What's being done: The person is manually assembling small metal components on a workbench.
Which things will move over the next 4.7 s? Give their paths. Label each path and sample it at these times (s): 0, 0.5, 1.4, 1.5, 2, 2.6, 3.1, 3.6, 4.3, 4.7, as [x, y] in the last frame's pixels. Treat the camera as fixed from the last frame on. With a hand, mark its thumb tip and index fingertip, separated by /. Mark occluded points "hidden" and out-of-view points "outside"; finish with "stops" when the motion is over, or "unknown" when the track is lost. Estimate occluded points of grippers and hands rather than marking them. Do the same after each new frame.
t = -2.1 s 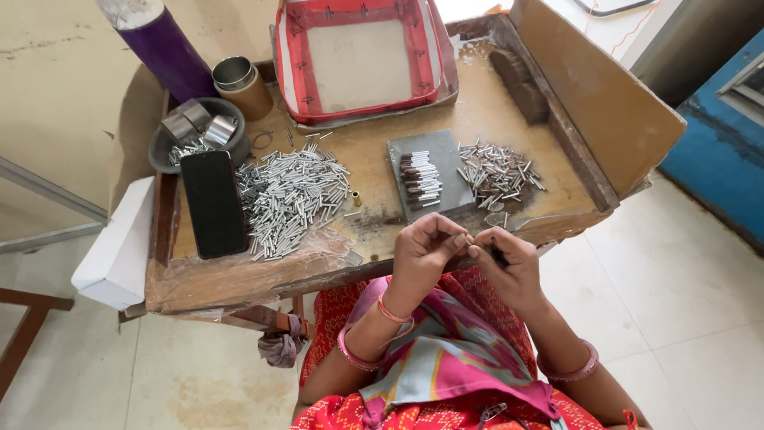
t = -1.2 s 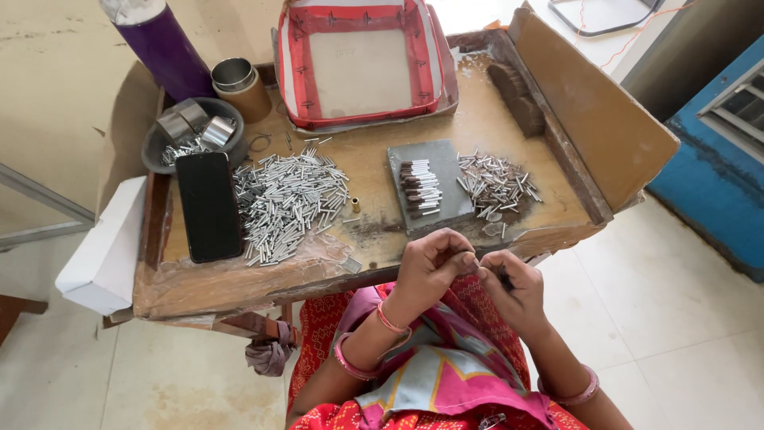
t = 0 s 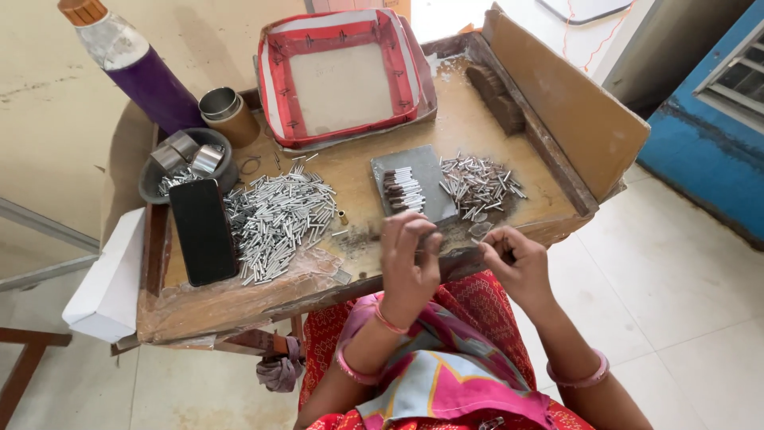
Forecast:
small silver tube: [475, 242] [458, 250] [463, 264] [461, 264] [471, 271] [473, 272] [476, 273] [469, 277] hidden hidden
thin dark hand tool: [511, 254] hidden hidden hidden [499, 287] [499, 291] [503, 290] [498, 294] [557, 257] [498, 224]
left hand: [437, 233]/[431, 227] [451, 243]/[450, 242] [468, 262]/[464, 261] [466, 266]/[463, 264] [462, 264]/[464, 260] [471, 270]/[470, 270] [471, 274]/[468, 270] [464, 268]/[463, 268] [407, 216]/[402, 201] [470, 220]/[467, 209]
right hand: [484, 246]/[485, 245] [477, 267]/[463, 244] [472, 271]/[469, 235] [471, 274]/[469, 238] [474, 275]/[478, 273] [478, 278]/[478, 275] [480, 280]/[478, 273] [476, 283]/[473, 278] [482, 221]/[486, 217] [476, 215]/[475, 211]

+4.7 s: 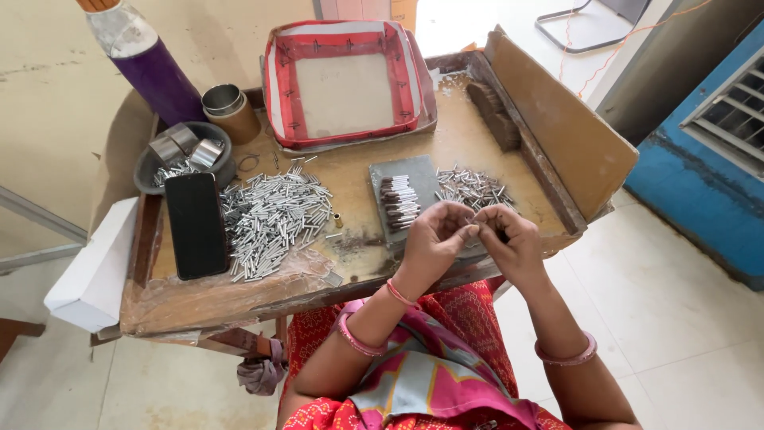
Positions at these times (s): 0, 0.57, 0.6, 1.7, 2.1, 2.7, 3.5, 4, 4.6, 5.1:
small silver tube: [474, 222] [457, 224] [456, 225] [470, 259] [477, 256] [476, 268] [427, 229] hidden hidden hidden
thin dark hand tool: [501, 235] hidden hidden [498, 274] [498, 273] [502, 286] [496, 259] [492, 244] [501, 246] [500, 266]
left hand: [475, 229]/[472, 218] [450, 215]/[450, 215] [449, 216]/[449, 215] [463, 250]/[463, 250] [471, 257]/[471, 251] [471, 261]/[468, 257] [437, 234]/[430, 231] [457, 250]/[457, 243] [474, 249]/[471, 237] [461, 247]/[462, 248]
right hand: [480, 225]/[479, 220] [475, 244]/[461, 216] [475, 245]/[460, 217] [473, 264]/[479, 266] [477, 262]/[476, 261] [479, 270]/[480, 267] [483, 229]/[485, 224] [477, 246]/[482, 237] [480, 251]/[481, 250] [475, 261]/[475, 253]

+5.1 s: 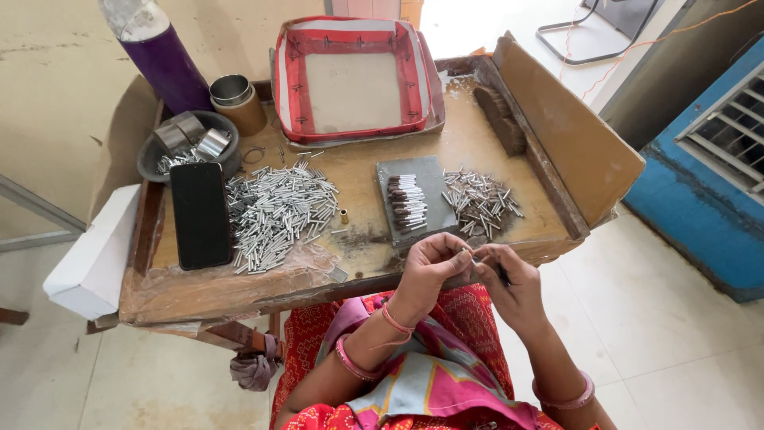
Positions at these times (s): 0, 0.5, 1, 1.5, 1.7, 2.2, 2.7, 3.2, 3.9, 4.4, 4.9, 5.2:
small silver tube: [473, 259] [457, 254] [447, 248] [470, 278] [469, 276] [473, 276] [472, 282] [454, 251] hidden hidden hidden hidden
small silver tube: hidden hidden hidden hidden hidden hidden hidden hidden [465, 229] [460, 221] [458, 251] [457, 258]
thin dark hand tool: [503, 274] [502, 282] [501, 290] [500, 298] [500, 298] [500, 298] [499, 300] [514, 252] [494, 237] hidden hidden hidden
left hand: [465, 253]/[466, 254] [455, 252]/[453, 251] [443, 249]/[443, 244] [465, 269]/[466, 267] [466, 267]/[464, 265] [472, 275]/[471, 271] [466, 273]/[464, 273] [446, 253]/[443, 251] [451, 231]/[453, 219] [449, 212]/[450, 211] [458, 252]/[459, 249] [448, 255]/[448, 250]
right hand: [478, 267]/[478, 259] [480, 280]/[464, 248] [481, 284]/[468, 267] [479, 283]/[481, 284] [479, 286]/[480, 285] [474, 287]/[478, 280] [480, 289]/[478, 289] [499, 236]/[500, 237] [472, 238]/[477, 234] [479, 243]/[470, 222] [468, 262]/[466, 231] [467, 278]/[460, 250]

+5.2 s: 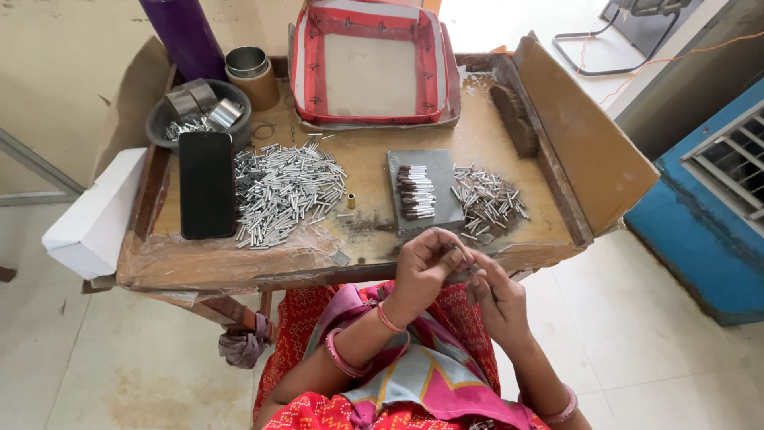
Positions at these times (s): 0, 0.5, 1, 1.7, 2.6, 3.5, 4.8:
small silver tube: [468, 256] [481, 276] [479, 274] [474, 282] [477, 290] stops
thin dark hand tool: hidden [503, 297] [503, 298] [495, 305] [503, 315] [495, 312] [485, 312]
left hand: [459, 252]/[461, 246] [474, 271]/[475, 271] [477, 276]/[478, 266] [468, 278]/[475, 277] [475, 279]/[471, 281] [471, 283]/[467, 283] [479, 281]/[477, 283]
right hand: [476, 276]/[472, 248] [481, 282]/[485, 281] [481, 283]/[483, 281] [473, 291]/[475, 282] [482, 300]/[483, 300] [476, 302]/[472, 295] [466, 302]/[464, 290]

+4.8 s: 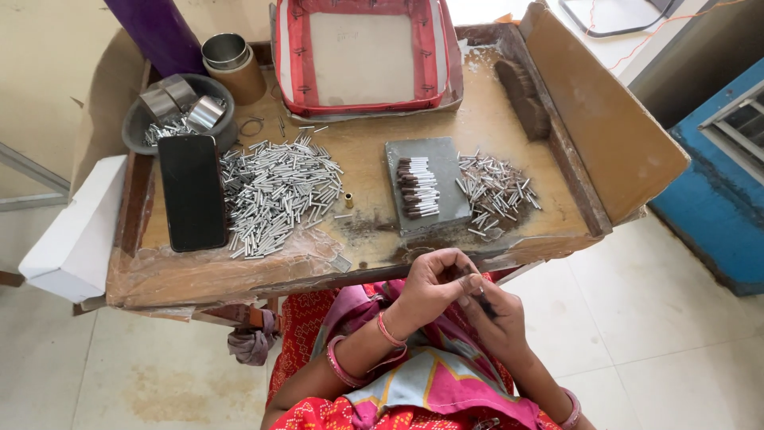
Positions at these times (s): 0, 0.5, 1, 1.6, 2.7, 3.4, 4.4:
small silver tube: [476, 287] hidden hidden hidden [486, 286] [488, 285] [430, 216]
thin dark hand tool: [486, 306] [483, 309] [482, 307] [479, 307] [509, 306] [515, 302] [493, 255]
left hand: [478, 277]/[476, 279] [479, 280]/[475, 281] [484, 281]/[478, 281] [487, 283]/[480, 281] [487, 286]/[476, 283] [484, 286]/[480, 278] [432, 217]/[426, 205]
right hand: [465, 297]/[464, 284] [460, 300]/[458, 292] [459, 302]/[458, 294] [456, 306]/[456, 294] [487, 295]/[486, 291] [493, 288]/[490, 287] [479, 245]/[483, 240]

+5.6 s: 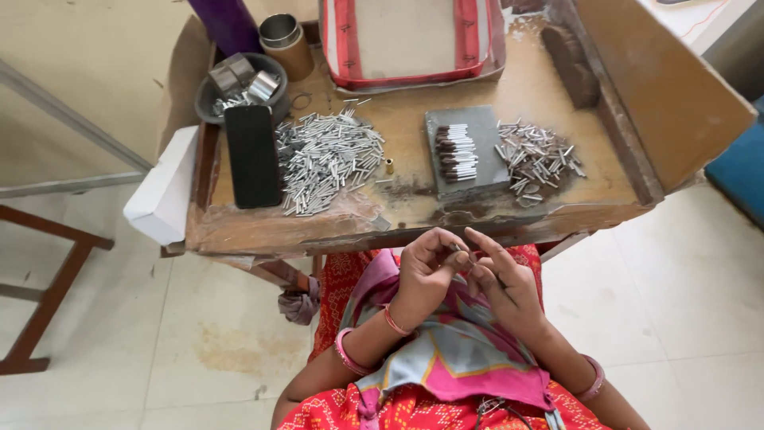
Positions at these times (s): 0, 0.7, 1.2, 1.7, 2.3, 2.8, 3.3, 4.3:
small silver tube: [461, 251] [450, 276] [464, 271] [468, 277] [485, 206] hidden hidden hidden
small silver tube: hidden hidden hidden hidden hidden [506, 211] [487, 217] [474, 249]
thin dark hand tool: [505, 290] [477, 289] [486, 287] [491, 288] [517, 254] [538, 226] [530, 246] [513, 285]
left hand: [466, 254]/[463, 249] [443, 271]/[442, 271] [459, 273]/[458, 269] [463, 266]/[459, 263] [480, 207]/[476, 203] [493, 202]/[485, 187] [479, 206]/[478, 208] [470, 244]/[470, 242]
right hand: [478, 267]/[473, 230] [455, 282]/[455, 276] [469, 277]/[467, 274] [471, 277]/[470, 272] [551, 202]/[551, 198] [518, 222]/[524, 209] [503, 234]/[494, 214] [482, 266]/[475, 235]

